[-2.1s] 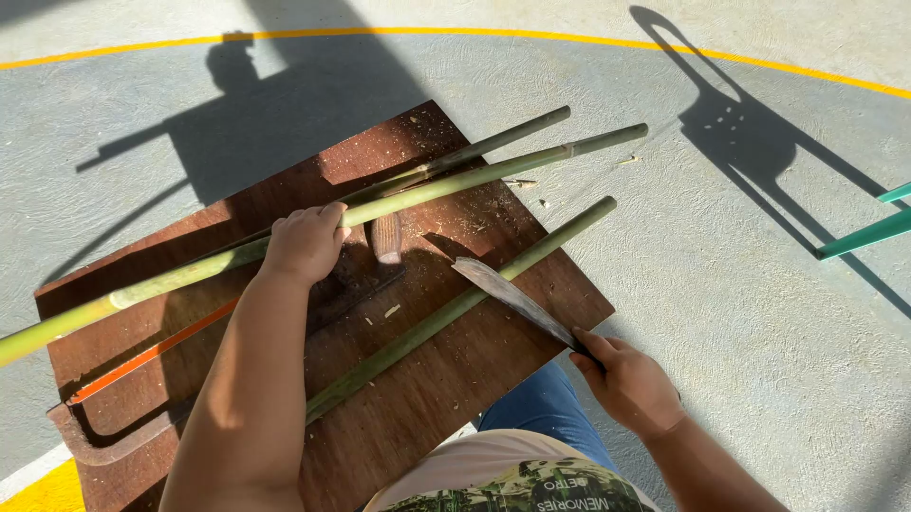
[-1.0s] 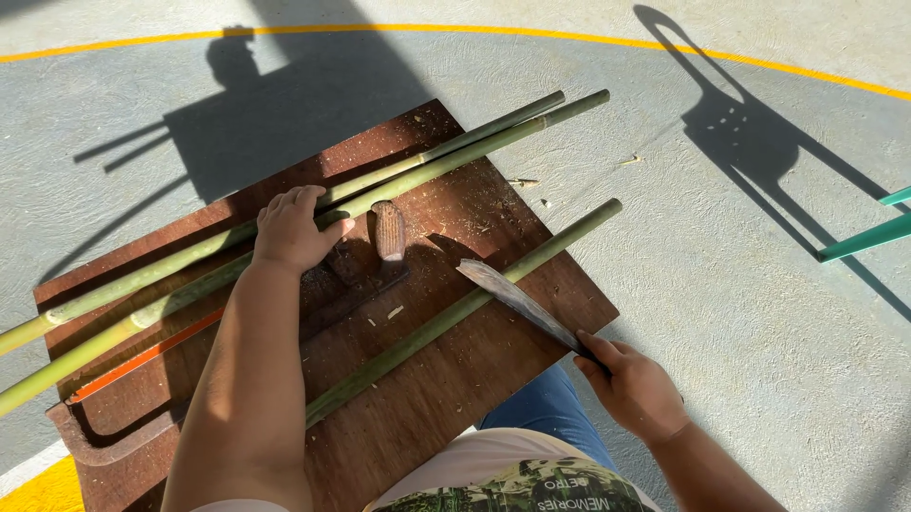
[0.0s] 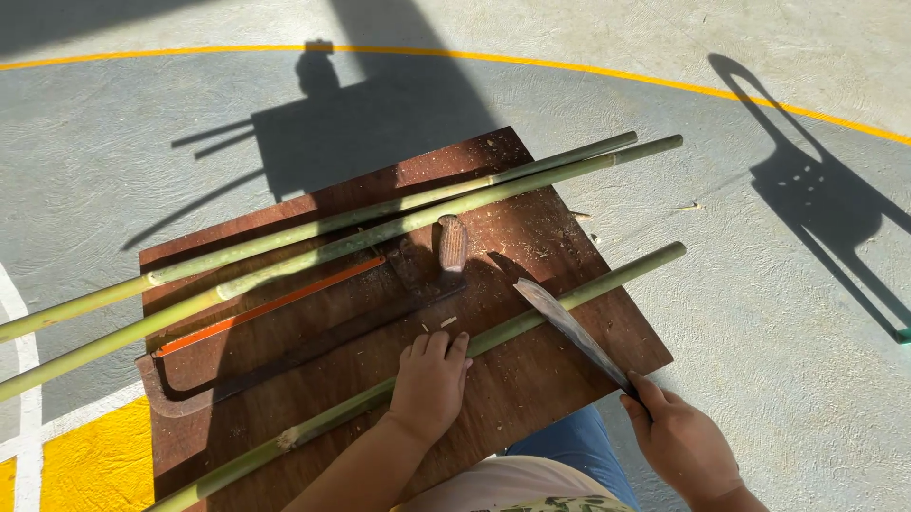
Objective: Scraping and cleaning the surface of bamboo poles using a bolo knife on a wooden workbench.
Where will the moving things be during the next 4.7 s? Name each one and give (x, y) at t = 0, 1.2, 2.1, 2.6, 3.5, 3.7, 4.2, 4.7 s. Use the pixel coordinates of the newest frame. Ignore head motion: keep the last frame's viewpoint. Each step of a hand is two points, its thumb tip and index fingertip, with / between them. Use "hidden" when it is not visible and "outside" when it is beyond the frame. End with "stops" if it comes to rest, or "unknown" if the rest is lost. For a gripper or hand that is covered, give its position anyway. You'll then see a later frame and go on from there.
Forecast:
bolo knife with wooden handle: (598, 356) (624, 347) (618, 328) (627, 336) (659, 316) (655, 318) (642, 341) (617, 346)
green bamboo pole: (363, 401) (363, 400) (374, 403) (398, 395) (406, 397) (407, 401) (414, 404) (417, 410)
left hand: (469, 363)/(466, 335) (474, 364)/(470, 333) (465, 369)/(457, 339) (461, 376)/(455, 347) (471, 374)/(467, 355) (471, 379)/(469, 359) (475, 379)/(473, 363) (479, 384)/(479, 377)
right hand: (626, 402)/(634, 378) (648, 389)/(660, 379) (655, 372)/(641, 335) (668, 375)/(658, 337) (677, 367)/(670, 334) (678, 362)/(666, 325) (674, 392)/(665, 354) (653, 393)/(639, 355)

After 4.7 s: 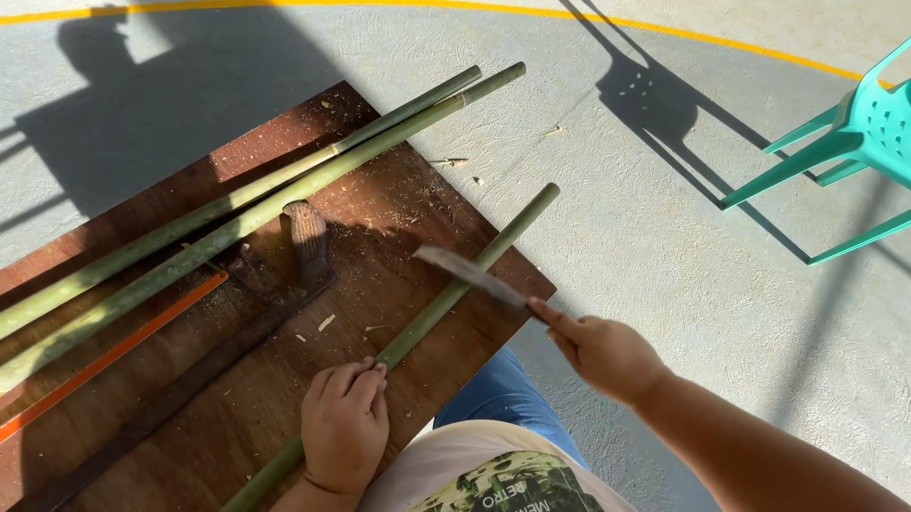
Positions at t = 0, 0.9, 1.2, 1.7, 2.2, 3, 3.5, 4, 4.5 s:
bolo knife with wooden handle: (512, 297) (570, 258) (573, 250) (509, 308) (549, 273) (581, 235) (505, 317) (527, 283) (573, 235)
left hand: (381, 378)/(378, 371) (386, 387)/(379, 356) (385, 386)/(380, 360) (383, 382)/(376, 361) (379, 380)/(370, 355) (381, 386)/(376, 363) (380, 393)/(383, 363) (382, 395)/(385, 368) (378, 395)/(382, 373)
right hand: (551, 335)/(534, 301) (592, 303)/(588, 270) (583, 306)/(575, 272) (547, 350)/(528, 316) (566, 329)/(553, 295) (591, 292)/(584, 257) (557, 345)/(543, 312) (559, 319)/(541, 285) (594, 275)/(589, 243)

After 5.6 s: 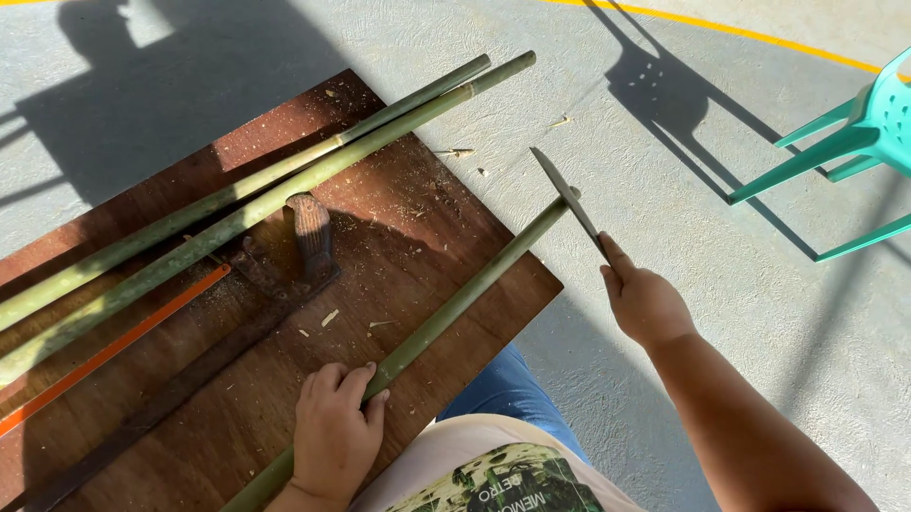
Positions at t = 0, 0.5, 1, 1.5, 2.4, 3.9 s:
bolo knife with wooden handle: (588, 225) (515, 292) (498, 313) (520, 219) (472, 270) (596, 190)
green bamboo pole: (323, 430) (328, 426) (324, 428) (276, 422) (282, 426) (253, 441)
left hand: (383, 393)/(372, 366) (382, 393)/(372, 368) (379, 391)/(368, 376) (333, 378)/(319, 366) (334, 381)/(321, 367) (311, 396)/(288, 389)
right hand: (593, 280)/(589, 245) (569, 325)/(559, 289) (540, 352)/(519, 317) (531, 268)/(520, 236) (508, 309)/(495, 274) (610, 223)/(612, 208)

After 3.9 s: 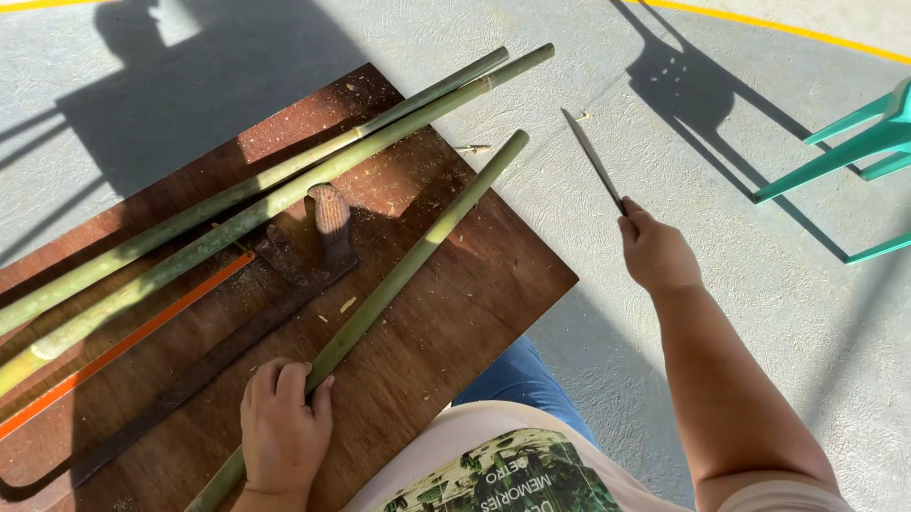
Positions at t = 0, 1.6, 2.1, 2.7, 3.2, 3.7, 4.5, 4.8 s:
bolo knife with wooden handle: (609, 185) (611, 171) (607, 172) (618, 191) (550, 242) (641, 179) (500, 298) (516, 271)
green bamboo pole: (273, 420) (390, 407) (381, 409) (279, 400) (312, 367) (375, 313) (403, 281) (403, 276)
right hand: (622, 218)/(626, 203) (604, 279)/(576, 244) (577, 307)/(568, 249) (573, 219)/(585, 207) (504, 294)/(522, 280) (577, 195)/(606, 200) (541, 347)/(508, 309) (555, 317)/(532, 284)

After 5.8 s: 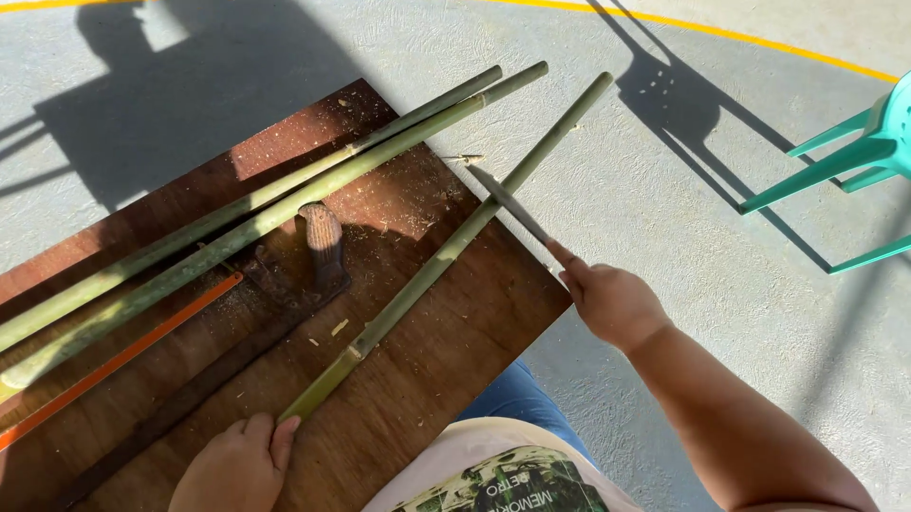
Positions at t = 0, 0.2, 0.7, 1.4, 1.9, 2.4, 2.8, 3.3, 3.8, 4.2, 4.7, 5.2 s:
bolo knife with wooden handle: (537, 230) (485, 319) (572, 205) (552, 211) (529, 246) (480, 317) (467, 312) (509, 230) (540, 205) (529, 214) (584, 189) (449, 324)
green bamboo pole: (359, 348) (361, 350) (358, 352) (355, 349) (357, 355) (351, 345) (349, 344) (343, 336) stops
left hand: (289, 423)/(265, 446) (290, 422)/(266, 451) (296, 431)/(266, 446) (286, 421)/(259, 448) (286, 415)/(262, 440) (299, 429)/(256, 428) (296, 424)/(264, 448) (295, 412)/(260, 427) (299, 413)/(260, 430) (296, 414)/(256, 433) (288, 419)/(252, 427) (304, 404)/(269, 403)
right hand: (561, 284)/(546, 251) (538, 353)/(511, 320) (587, 272)/(584, 254) (566, 272)/(552, 236) (558, 285)/(542, 249) (534, 339)/(510, 307) (520, 337)/(496, 303) (543, 270)/(528, 233) (561, 246)/(555, 209) (547, 254)/(544, 216) (587, 213)/(591, 188) (508, 376)/(466, 326)

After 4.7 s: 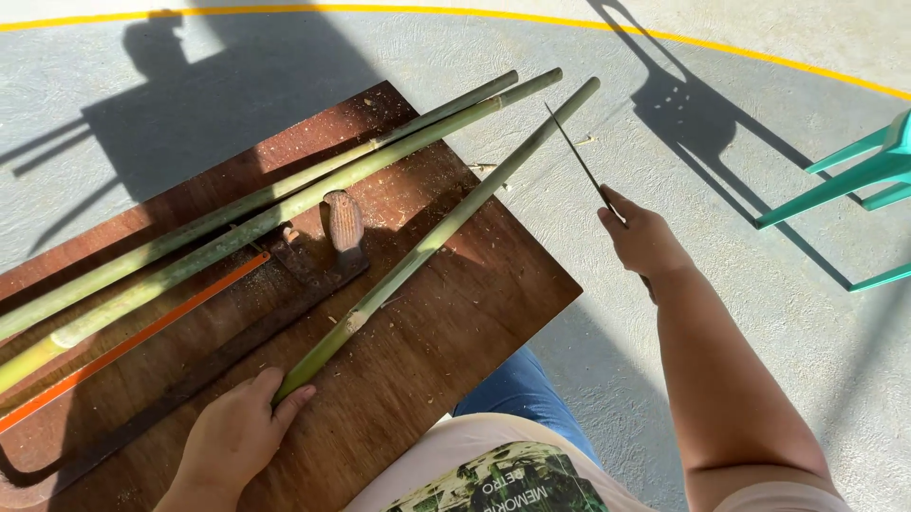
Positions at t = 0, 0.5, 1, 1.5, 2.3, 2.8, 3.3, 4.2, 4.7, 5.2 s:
bolo knife with wooden handle: (596, 186) (463, 306) (443, 327) (472, 262) (468, 283) (544, 187) (530, 217) (538, 202) (448, 283) (453, 310)
green bamboo pole: (354, 317) (360, 312) (351, 305) (352, 307) (353, 304) (350, 306) (357, 310) (357, 305) (370, 305) (355, 339)
left hand: (308, 389)/(273, 395) (323, 376)/(290, 373) (314, 372)/(282, 372) (313, 372)/(281, 373) (309, 370)/(284, 354) (309, 372)/(283, 355) (308, 378)/(289, 359) (307, 373)/(282, 371) (335, 373)/(301, 383) (357, 360)/(329, 378)
right hand: (599, 208)/(604, 186) (518, 358)/(480, 308) (517, 363)/(463, 327) (543, 302)/(540, 301) (543, 310)/(490, 282) (583, 251)/(546, 199) (592, 271)/(552, 221) (559, 247)/(552, 202) (505, 321)/(454, 285) (517, 315)/(500, 291)

